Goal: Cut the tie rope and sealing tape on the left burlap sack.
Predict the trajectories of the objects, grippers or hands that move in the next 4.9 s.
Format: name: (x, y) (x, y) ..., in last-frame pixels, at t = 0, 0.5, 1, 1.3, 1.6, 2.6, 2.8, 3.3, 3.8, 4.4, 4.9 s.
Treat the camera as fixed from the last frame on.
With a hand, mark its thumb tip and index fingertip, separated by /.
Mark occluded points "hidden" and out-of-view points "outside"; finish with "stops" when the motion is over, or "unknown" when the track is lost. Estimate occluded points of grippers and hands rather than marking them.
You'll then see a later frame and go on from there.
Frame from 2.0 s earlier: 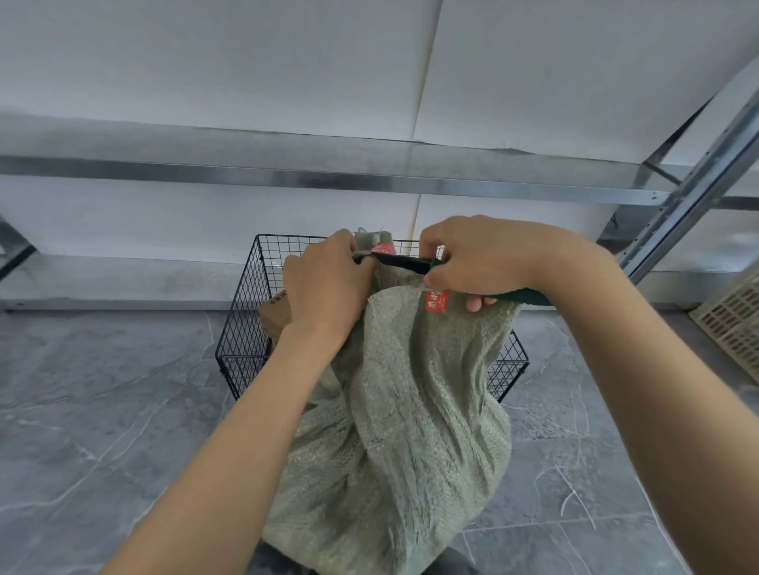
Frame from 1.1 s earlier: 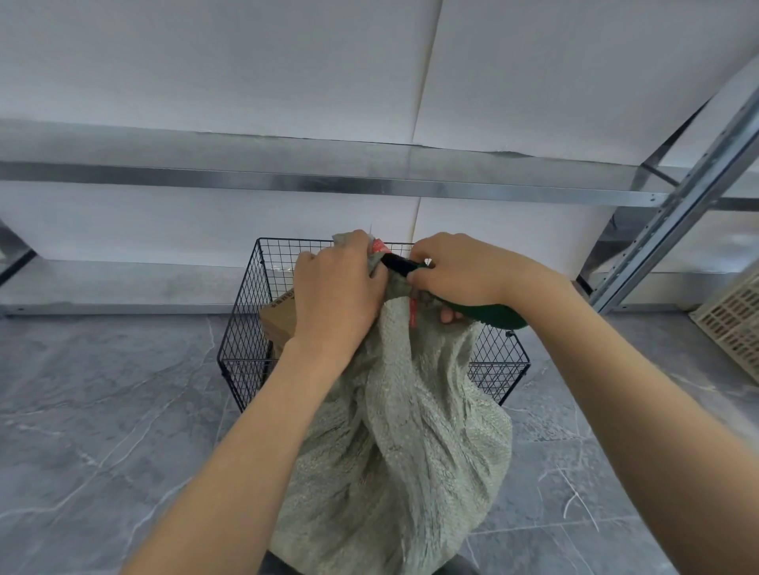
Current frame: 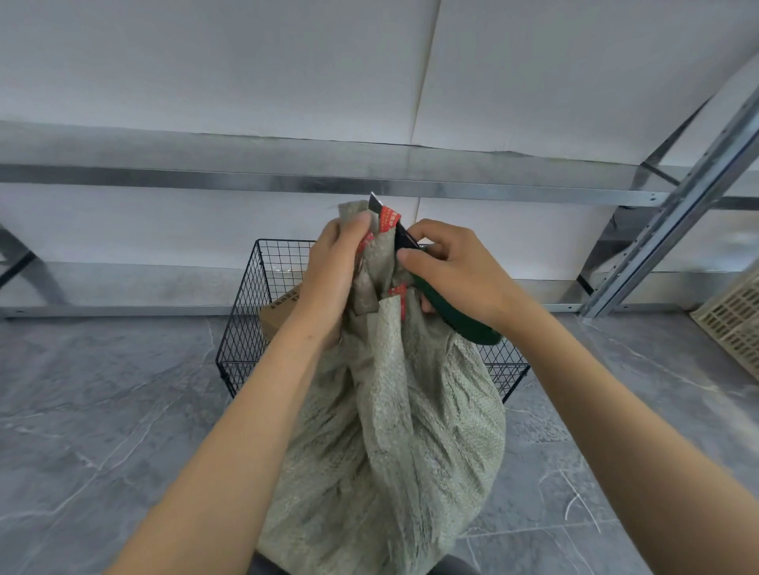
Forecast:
gray-green woven sack: (385, 421) (390, 430) (390, 440) (391, 441) (381, 441) (373, 406) (376, 405) (381, 393) (369, 407) (367, 426) (361, 429)
green utility knife: (436, 288) (416, 309) (402, 312) (401, 311) (404, 298) (438, 237) (432, 241) (463, 277) (426, 357) (437, 334) (431, 352)
left hand: (367, 214)/(379, 220) (394, 229)/(398, 243) (372, 232)/(382, 246) (370, 234)/(378, 250) (358, 246)/(373, 258) (420, 323)/(419, 292) (392, 297)/(405, 293) (372, 270)/(378, 265) (374, 261)/(375, 265) (413, 325)/(405, 307) (382, 339)/(375, 329)
right hand: (402, 248)/(399, 257) (392, 263)/(378, 274) (386, 275)/(371, 281) (387, 276)/(369, 281) (397, 270)/(385, 280) (415, 214)/(416, 210) (399, 221)/(396, 211) (433, 253)/(437, 222) (366, 333)/(387, 301) (409, 300)/(408, 306) (383, 315)/(399, 313)

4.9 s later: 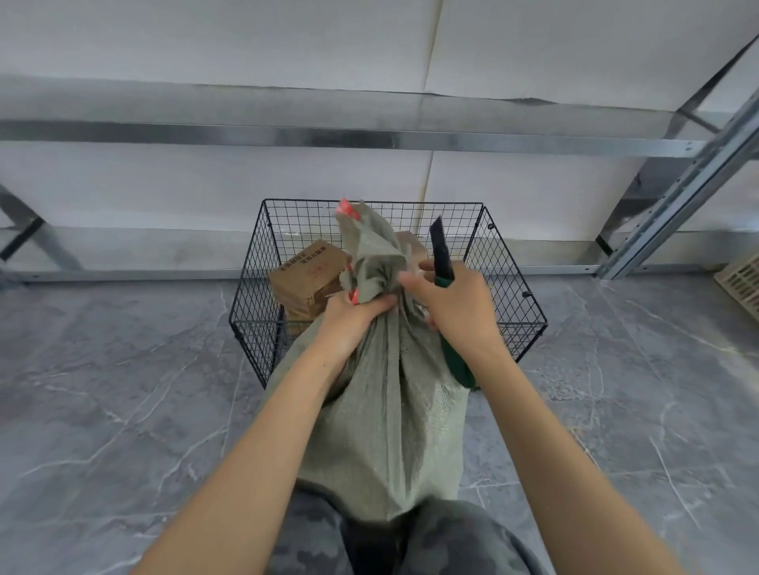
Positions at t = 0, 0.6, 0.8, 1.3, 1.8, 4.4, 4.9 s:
gray-green woven sack: (377, 385) (364, 397) (362, 395) (366, 389) (366, 341) outside outside
green utility knife: (448, 308) (406, 340) (400, 340) (394, 329) (429, 262) outside outside
left hand: (397, 296)/(389, 287) (366, 253)/(364, 263) (347, 243)/(369, 252) (355, 245)/(377, 248) (392, 159)/(380, 183) unknown
right hand: (399, 270)/(415, 269) (355, 324)/(364, 312) (349, 333)/(357, 322) (360, 307)/(369, 316) (387, 231)/(394, 236) outside outside

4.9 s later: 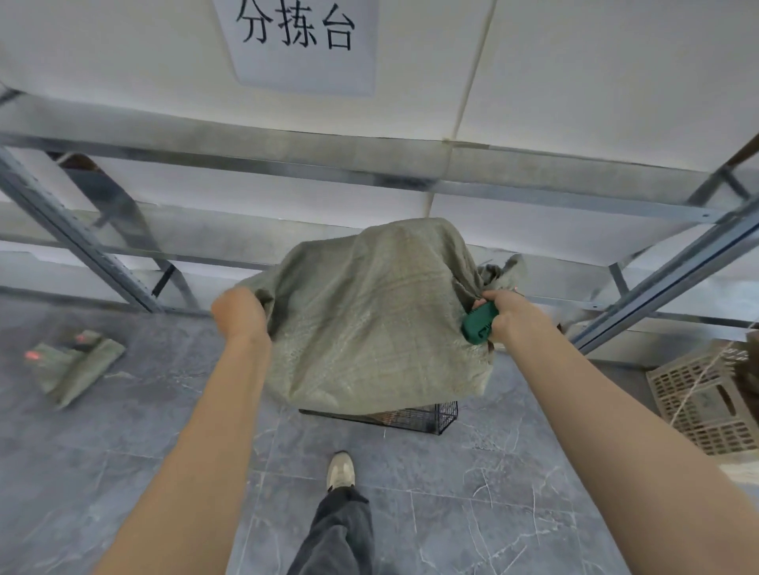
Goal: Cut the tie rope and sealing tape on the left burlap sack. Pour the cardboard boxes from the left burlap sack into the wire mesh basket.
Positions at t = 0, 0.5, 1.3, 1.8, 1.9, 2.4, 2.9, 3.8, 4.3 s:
gray-green woven sack: (374, 318) (332, 269) (322, 262) (344, 264) (344, 266) (361, 287) (355, 275) (366, 250) (385, 228)
green utility knife: (480, 320) (426, 311) (389, 265) (375, 236) (376, 239) (402, 255) (402, 230) (467, 234) (506, 194)
right hand: (480, 297)/(482, 297) (423, 292)/(417, 293) (360, 245)/(362, 246) (340, 223)/(350, 221) (342, 223)/(352, 223) (389, 242)/(390, 236) (385, 214)/(398, 213) (460, 222)/(460, 217) (505, 175)/(500, 176)

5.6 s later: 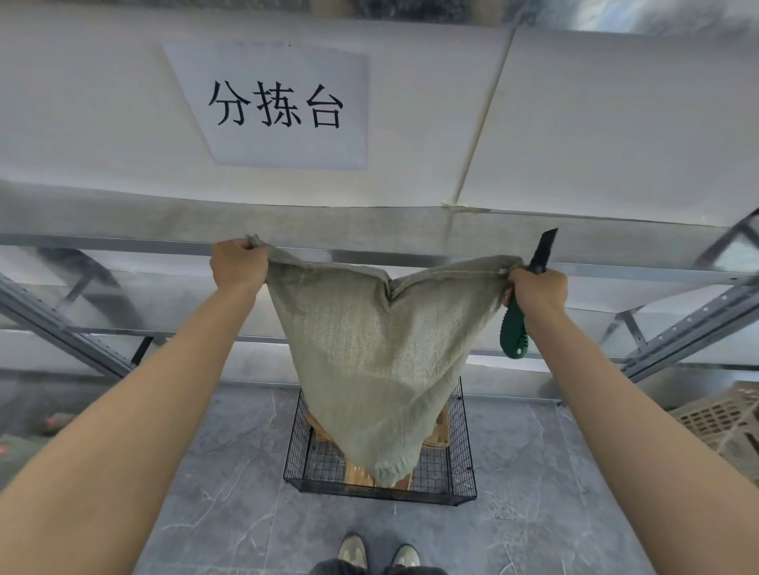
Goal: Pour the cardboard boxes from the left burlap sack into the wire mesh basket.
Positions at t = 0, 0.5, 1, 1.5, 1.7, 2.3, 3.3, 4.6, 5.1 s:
gray-green woven sack: (385, 350) (388, 321) (389, 355) (392, 307) (387, 341) (390, 296) (382, 294) (399, 251) (396, 243)
green utility knife: (523, 299) (557, 265) (535, 293) (570, 227) (539, 265) (577, 190) (572, 215) (596, 172) (594, 164)
small orange-sided box: hidden hidden hidden hidden hidden hidden hidden (390, 410) (406, 396)
small cardboard box with white label: hidden hidden hidden hidden hidden hidden hidden (433, 439) (436, 470)
left hand: (262, 250)/(269, 253) (222, 207)/(231, 229) (265, 252)/(270, 256) (239, 175)/(250, 189) (262, 216)/(273, 232) (232, 145)/(237, 170) (221, 168)/(230, 178) (199, 122)/(214, 152) (194, 120)/(206, 146)
right hand: (517, 280)/(518, 280) (557, 236)/(560, 248) (528, 270)/(526, 277) (567, 205)/(564, 211) (529, 246)/(528, 248) (572, 172)/(571, 178) (568, 199)/(564, 197) (589, 156)/(589, 152) (590, 148)/(590, 147)

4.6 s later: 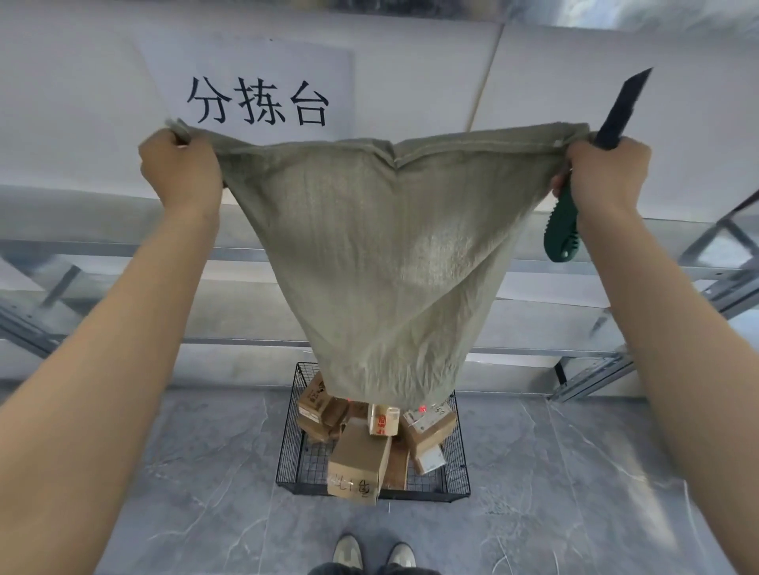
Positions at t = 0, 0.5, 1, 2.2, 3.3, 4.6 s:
gray-green woven sack: (389, 255) (386, 247) (384, 250) (369, 299) (366, 293) (396, 298)
green utility knife: (588, 172) (586, 164) (585, 181) (574, 216) (487, 207) (514, 197)
small orange-sided box: (383, 418) (412, 416) stops
small cardboard box with white label: (428, 458) (442, 504) stops
left hand: (175, 121)/(192, 154) (170, 119)/(183, 148) (160, 116)/(178, 152) (219, 171)/(215, 158) (292, 150)/(296, 173) (322, 207)/(333, 188)
right hand: (580, 156)/(581, 152) (582, 148)/(582, 147) (581, 156)/(582, 160) (548, 167)/(561, 181) (481, 162)/(469, 183) (488, 170)/(501, 169)

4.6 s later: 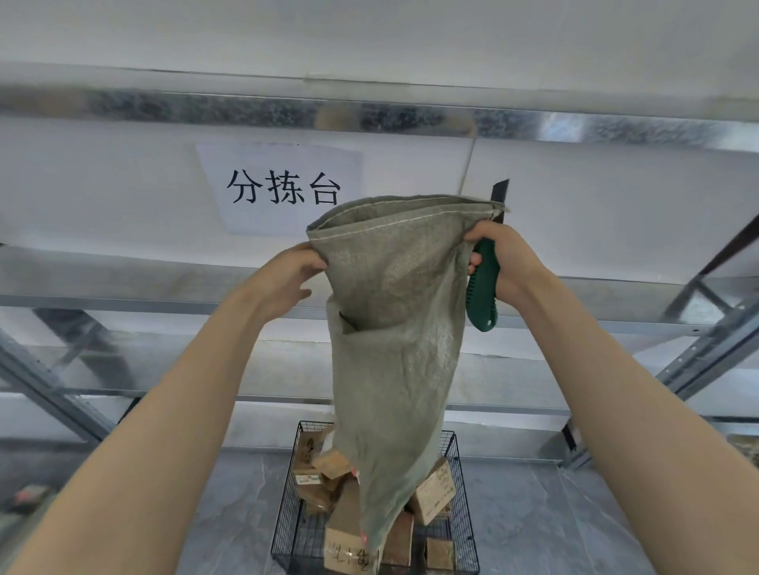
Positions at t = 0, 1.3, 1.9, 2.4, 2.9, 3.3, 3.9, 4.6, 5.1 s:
gray-green woven sack: (394, 344) (358, 373) (361, 380) (341, 392) (337, 380) (358, 389) (393, 399) (352, 392) (368, 404)
green utility knife: (486, 261) (484, 285) (489, 289) (468, 310) (453, 301) (463, 293) (489, 290) (472, 307) (480, 310)
left hand: (334, 269)/(343, 254) (325, 274)/(334, 265) (321, 243)/(306, 239) (292, 251)/(320, 236) (289, 245)/(309, 225) (280, 247)/(314, 239) (341, 305)/(352, 273) (314, 269)/(309, 278) (314, 259)/(308, 225)
right hand: (465, 240)/(474, 240) (448, 273)/(446, 256) (460, 259)/(464, 256) (429, 271)/(429, 262) (415, 279)/(417, 273) (427, 265)/(429, 266) (461, 263)/(468, 242) (431, 299)/(445, 294) (444, 280)/(449, 261)

